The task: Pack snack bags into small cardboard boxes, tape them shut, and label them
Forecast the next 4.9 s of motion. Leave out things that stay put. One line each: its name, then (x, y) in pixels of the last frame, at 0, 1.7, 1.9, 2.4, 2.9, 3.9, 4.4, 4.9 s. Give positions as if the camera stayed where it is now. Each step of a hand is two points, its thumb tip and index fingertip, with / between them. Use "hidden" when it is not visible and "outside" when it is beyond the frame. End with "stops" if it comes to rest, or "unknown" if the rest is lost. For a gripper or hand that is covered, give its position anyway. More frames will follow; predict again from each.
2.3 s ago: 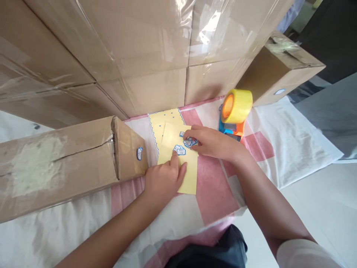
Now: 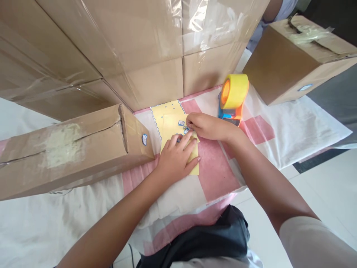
long taped cardboard box: (73, 153) (72, 168) (100, 165) (236, 161) hidden (283, 79) stops
left hand: (198, 157)/(196, 141) (36, 210)/(13, 206) (61, 228)/(22, 229) (225, 218)/(201, 181) (260, 196)/(256, 176) (207, 198)/(209, 199) (82, 219)/(87, 214) (82, 209)/(92, 208)
right hand: (193, 127)/(193, 130) (140, 192)/(146, 150) (175, 204)/(183, 174) outside unknown

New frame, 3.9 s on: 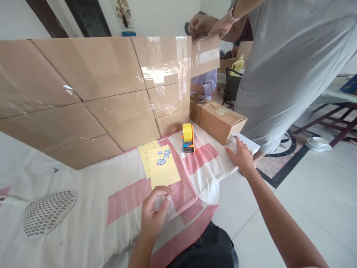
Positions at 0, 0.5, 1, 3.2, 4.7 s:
left hand: (168, 195)/(170, 197) (68, 243)/(70, 244) (67, 238)/(74, 240) outside/(0, 136) unknown
right hand: (227, 147)/(237, 139) (212, 160)/(213, 158) (168, 191)/(170, 193) unknown

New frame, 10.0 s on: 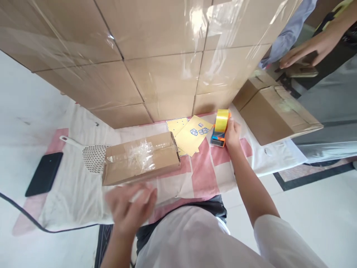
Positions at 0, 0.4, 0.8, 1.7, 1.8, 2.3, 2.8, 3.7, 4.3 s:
tape dispenser with yellow roll: (221, 127) (217, 132) (220, 131) (217, 134) (218, 133) (230, 128) (219, 132) (215, 135) (214, 137)
left hand: (155, 187)/(156, 187) (216, 153)/(213, 158) (217, 149)/(212, 158) (219, 150)/(215, 159) (221, 151)/(215, 162) (221, 157)/(211, 147) (220, 155)/(217, 163) (217, 162)/(217, 173) (219, 166)/(218, 178)
right hand: (232, 116)/(223, 127) (235, 126)/(226, 137) (235, 127)/(227, 139) (236, 122)/(226, 130) (238, 122)/(227, 130) (256, 118)/(239, 125) (236, 122)/(228, 134) (230, 120)/(225, 134) (228, 119)/(224, 132)

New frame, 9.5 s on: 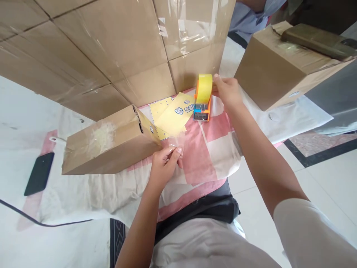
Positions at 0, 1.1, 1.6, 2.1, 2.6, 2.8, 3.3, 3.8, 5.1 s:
strip of clear tape: (177, 141) (75, 142) (91, 137) (85, 134) (59, 128) (61, 131) (92, 132) stops
left hand: (180, 149)/(182, 159) (87, 150)/(74, 140) (106, 142)/(81, 135) (107, 147)/(88, 138) (117, 152)/(98, 146) (110, 153)/(76, 144) (127, 152)/(117, 139) (126, 149)/(113, 131) (198, 150)/(196, 152)
right hand: (215, 75)/(211, 86) (77, 128)/(90, 127) (96, 122)/(106, 122) (91, 117)/(100, 119) (30, 102)/(53, 104) (59, 108)/(75, 111) (102, 116)/(110, 115) (169, 86)/(170, 87) (185, 112)/(178, 113)

